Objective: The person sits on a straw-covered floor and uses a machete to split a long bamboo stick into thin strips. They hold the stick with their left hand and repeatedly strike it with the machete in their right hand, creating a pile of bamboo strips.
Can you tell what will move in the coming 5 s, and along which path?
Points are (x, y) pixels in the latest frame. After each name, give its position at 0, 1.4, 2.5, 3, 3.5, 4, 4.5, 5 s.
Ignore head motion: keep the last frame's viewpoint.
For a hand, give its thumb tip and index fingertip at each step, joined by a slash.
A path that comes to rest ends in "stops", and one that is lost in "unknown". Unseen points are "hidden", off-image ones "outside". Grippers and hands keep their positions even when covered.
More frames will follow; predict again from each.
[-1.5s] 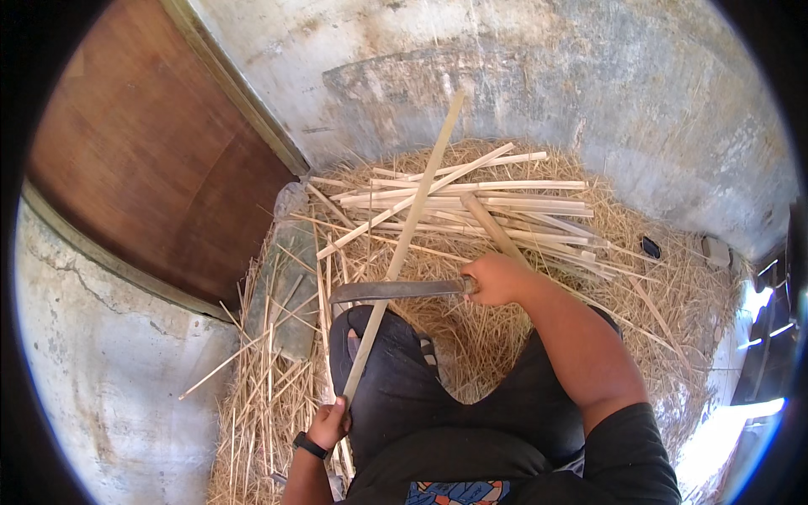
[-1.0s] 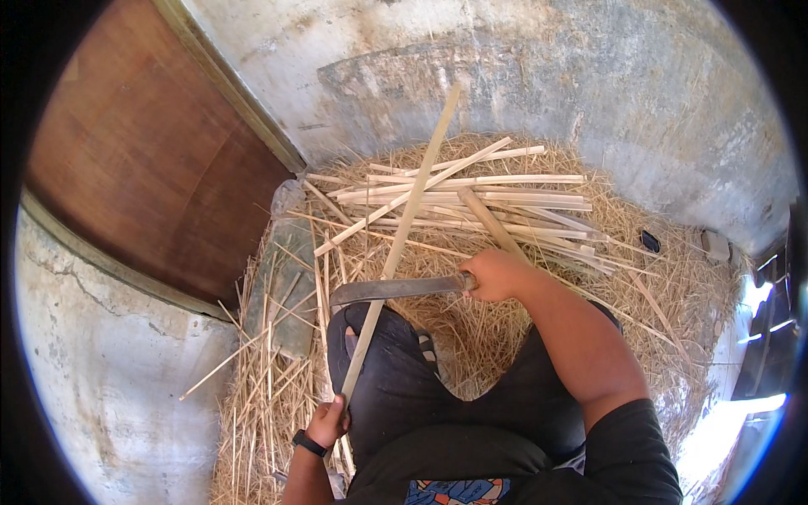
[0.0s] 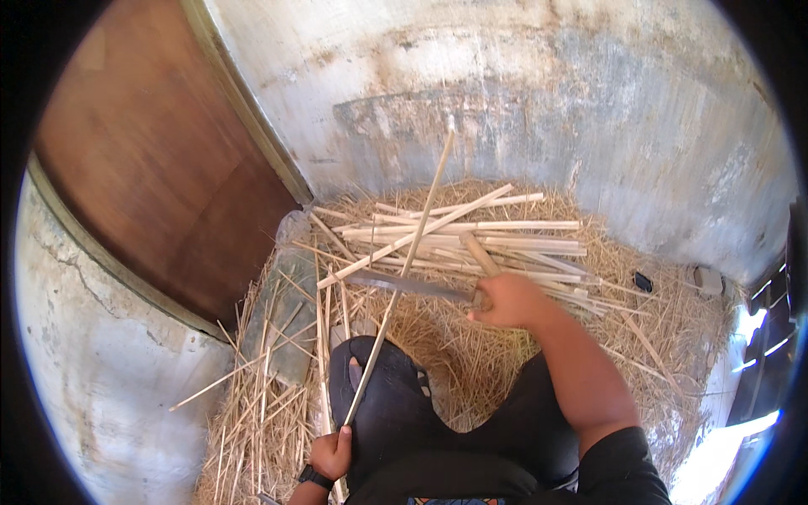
machete with wooden handle: (423, 288) (418, 326) (421, 315) stops
right hand: (477, 315)/(488, 296) (472, 329)/(471, 315) (470, 327)/(474, 311) (473, 326)/(475, 309) (473, 328)/(476, 311) stops

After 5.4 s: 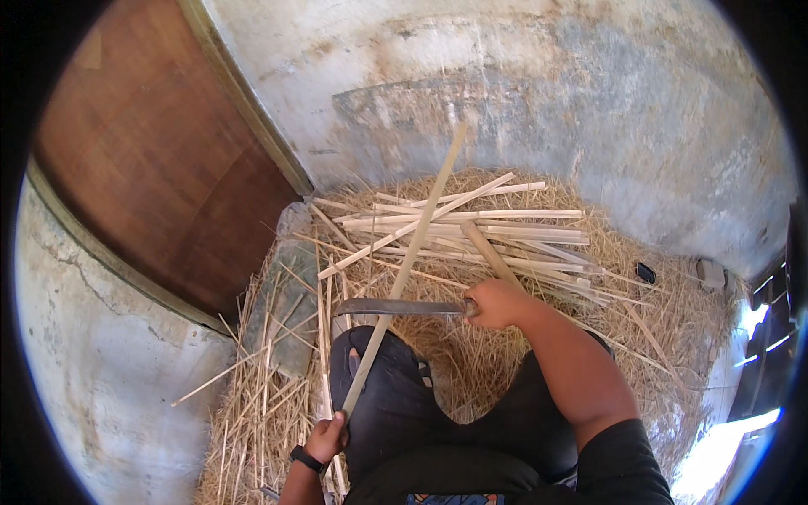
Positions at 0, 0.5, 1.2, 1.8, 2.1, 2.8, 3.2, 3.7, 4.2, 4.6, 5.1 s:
machete with wooden handle: (415, 308) (415, 306) (427, 298) (438, 266) (415, 315) (419, 310) (440, 268) (420, 311) (427, 304) (417, 312) (411, 327)
right hand: (470, 324)/(475, 308) (472, 316)/(479, 305) (478, 311)/(482, 297) (486, 297)/(492, 286) (472, 324)/(475, 307) (472, 319)/(475, 303) (487, 296)/(493, 279) (471, 319)/(475, 305) (477, 316)/(482, 300) (468, 322)/(473, 305) (467, 326)/(469, 312)

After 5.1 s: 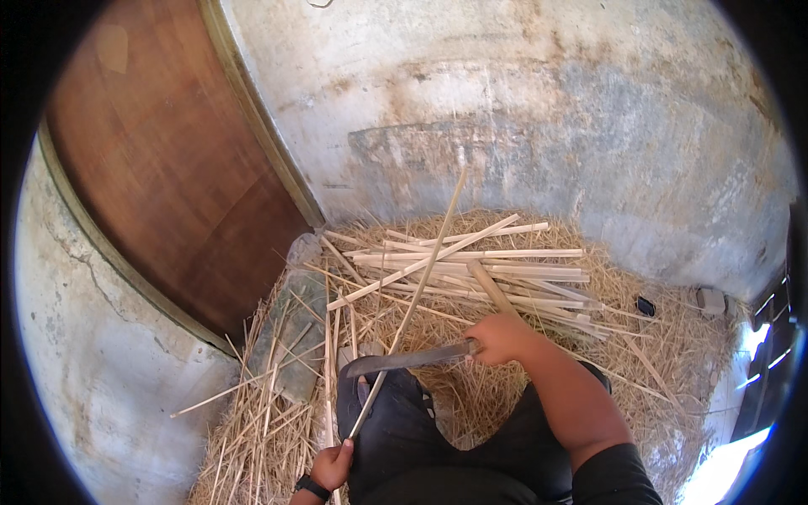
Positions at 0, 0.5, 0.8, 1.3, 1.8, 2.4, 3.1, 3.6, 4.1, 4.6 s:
machete with wooden handle: (418, 357) (422, 358) (457, 288) (439, 323) (430, 337) (438, 327) (434, 328) (433, 328) (434, 326) (431, 338)
right hand: (471, 358)/(473, 344) (474, 358)/(479, 341) (494, 322)/(502, 307) (484, 343)/(491, 328) (476, 351)/(480, 336) (483, 343)/(488, 326) (478, 348)/(484, 330) (477, 349)/(481, 332) (480, 343)/(486, 327) (478, 348)/(484, 334)

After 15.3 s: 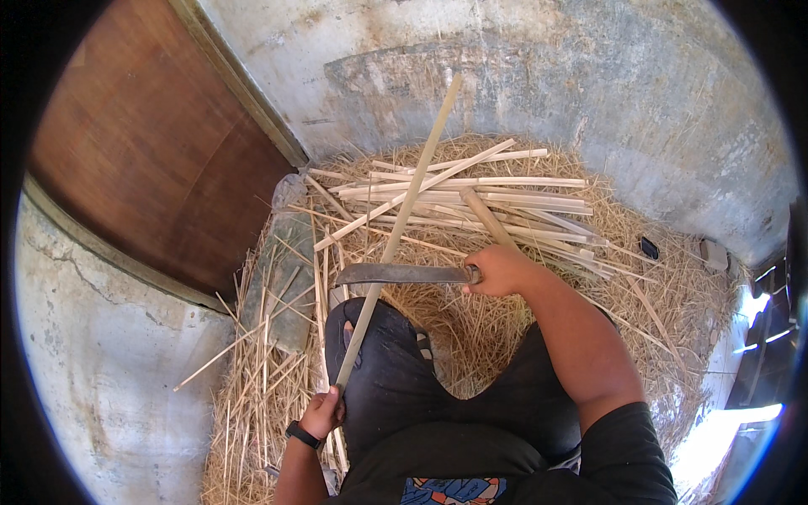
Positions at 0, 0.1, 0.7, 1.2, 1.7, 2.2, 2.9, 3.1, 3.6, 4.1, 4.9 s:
machete with wooden handle: (415, 274) (416, 275) (413, 275) (414, 274) (434, 237) (418, 272) (409, 299) (434, 252) (413, 295) (437, 227) (433, 254)
right hand: (468, 292)/(474, 275) (469, 293)/(473, 275) (468, 294)/(473, 279) (469, 289)/(472, 272) (484, 267)/(487, 253) (476, 285)/(481, 272) (468, 300)/(473, 281) (482, 275)/(490, 260) (469, 298)/(471, 279) (483, 267)/(494, 251) (481, 275)/(488, 258)

